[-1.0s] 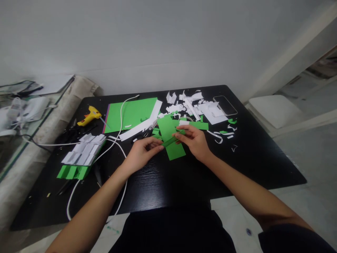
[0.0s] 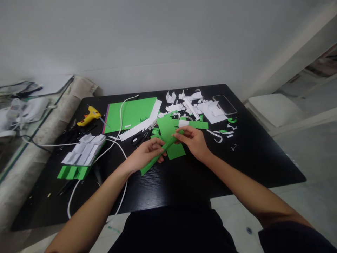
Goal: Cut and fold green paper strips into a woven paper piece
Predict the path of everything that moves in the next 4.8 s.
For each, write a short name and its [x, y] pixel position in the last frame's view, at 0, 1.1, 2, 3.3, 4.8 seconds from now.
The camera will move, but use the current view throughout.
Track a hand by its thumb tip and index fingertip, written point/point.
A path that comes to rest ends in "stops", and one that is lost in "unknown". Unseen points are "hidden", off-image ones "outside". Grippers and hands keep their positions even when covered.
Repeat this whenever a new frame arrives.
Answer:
long narrow green paper strip: [161, 151] [165, 147] [166, 144] [161, 163] [177, 174]
left hand: [166, 150]/[165, 147] [168, 149]/[166, 157] [164, 147]/[164, 151] [169, 150]/[166, 157] [171, 155]/[169, 162]
right hand: [173, 135]/[176, 132] [173, 135]/[176, 132] [179, 128]/[181, 127] [173, 137]/[175, 135] [167, 147]/[168, 142]

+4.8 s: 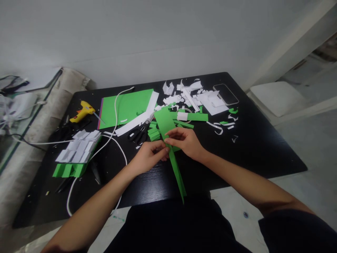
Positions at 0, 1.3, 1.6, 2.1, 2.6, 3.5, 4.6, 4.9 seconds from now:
long narrow green paper strip: [176, 169] [182, 170] [182, 171] [182, 171] [181, 171] [180, 172] [182, 163] [177, 156]
left hand: [169, 149]/[167, 156] [163, 144]/[165, 141] [163, 145]/[165, 144] [164, 146]/[166, 146] [163, 146]/[166, 147] [162, 144]/[161, 148] [163, 140]/[162, 143] [156, 135]/[155, 140]
right hand: [164, 141]/[166, 136] [165, 144]/[164, 136] [164, 147]/[164, 139] [165, 150]/[163, 141] [165, 151]/[164, 142] [163, 146]/[166, 145] [159, 149]/[163, 152] [161, 145]/[162, 152]

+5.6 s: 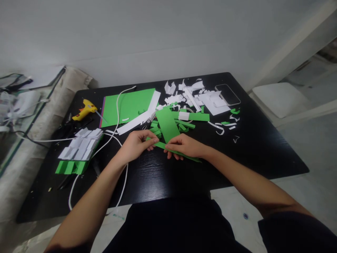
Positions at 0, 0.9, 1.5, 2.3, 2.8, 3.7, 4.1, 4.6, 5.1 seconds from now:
long narrow green paper strip: [172, 150] [160, 156] [157, 162] [158, 166] [158, 169] [150, 170] [149, 170] [150, 168] [151, 166]
left hand: [159, 140]/[157, 141] [155, 158]/[151, 163] [165, 151]/[160, 156] [165, 143]/[166, 148] [166, 142]/[165, 147] [166, 142]/[163, 147] stops
right hand: [163, 148]/[165, 154] [172, 152]/[177, 156] [169, 142]/[171, 138] [167, 143]/[168, 135] [166, 145]/[166, 139] [167, 146]/[167, 141] stops

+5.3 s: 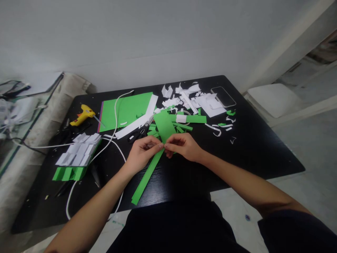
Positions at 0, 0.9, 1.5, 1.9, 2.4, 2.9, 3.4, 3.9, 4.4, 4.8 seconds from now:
long narrow green paper strip: [150, 171] [152, 166] [153, 162] [153, 162] [153, 162] [155, 160] [155, 160] [157, 155] [157, 156] [162, 149]
left hand: [165, 145]/[162, 149] [164, 145]/[162, 148] [165, 145]/[164, 148] [165, 146]/[164, 149] [165, 145]/[164, 147] [165, 146]/[163, 148] [164, 146]/[163, 148] [165, 145]/[163, 147] [165, 146]/[163, 147] [165, 146]/[165, 142]
right hand: [164, 148]/[166, 148] [164, 144]/[167, 144] [166, 138]/[169, 140] [164, 144]/[166, 143] [165, 140]/[166, 142] [164, 139]/[167, 144] [162, 141]/[168, 147] [163, 145]/[166, 142] [164, 143]/[165, 139] [165, 142]/[165, 138]

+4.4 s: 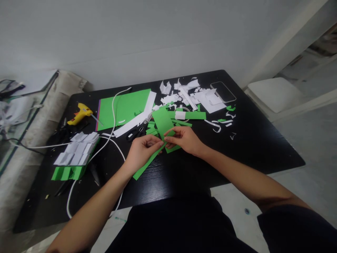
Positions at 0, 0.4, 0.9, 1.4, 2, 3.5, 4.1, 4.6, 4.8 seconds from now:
long narrow green paper strip: [156, 154] [160, 146] [161, 145] [163, 142] [163, 142] [162, 139] [162, 139] [159, 144] [159, 146]
right hand: [163, 140]/[164, 137] [164, 139]/[164, 135] [163, 139]/[165, 138] [164, 139]/[165, 138] [163, 144]/[164, 141] [163, 144]/[165, 137] [163, 143]/[165, 136] [163, 135]/[165, 134] [161, 137]/[166, 144]

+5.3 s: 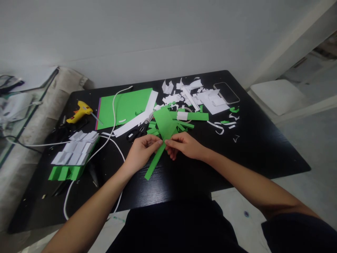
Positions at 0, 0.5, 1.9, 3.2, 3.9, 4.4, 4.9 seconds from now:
right hand: [162, 144]/[167, 150] [163, 143]/[167, 151] [164, 139]/[168, 145] [168, 132]/[172, 135] [168, 131]/[171, 131] [173, 126]/[171, 131] [174, 124]/[177, 126]

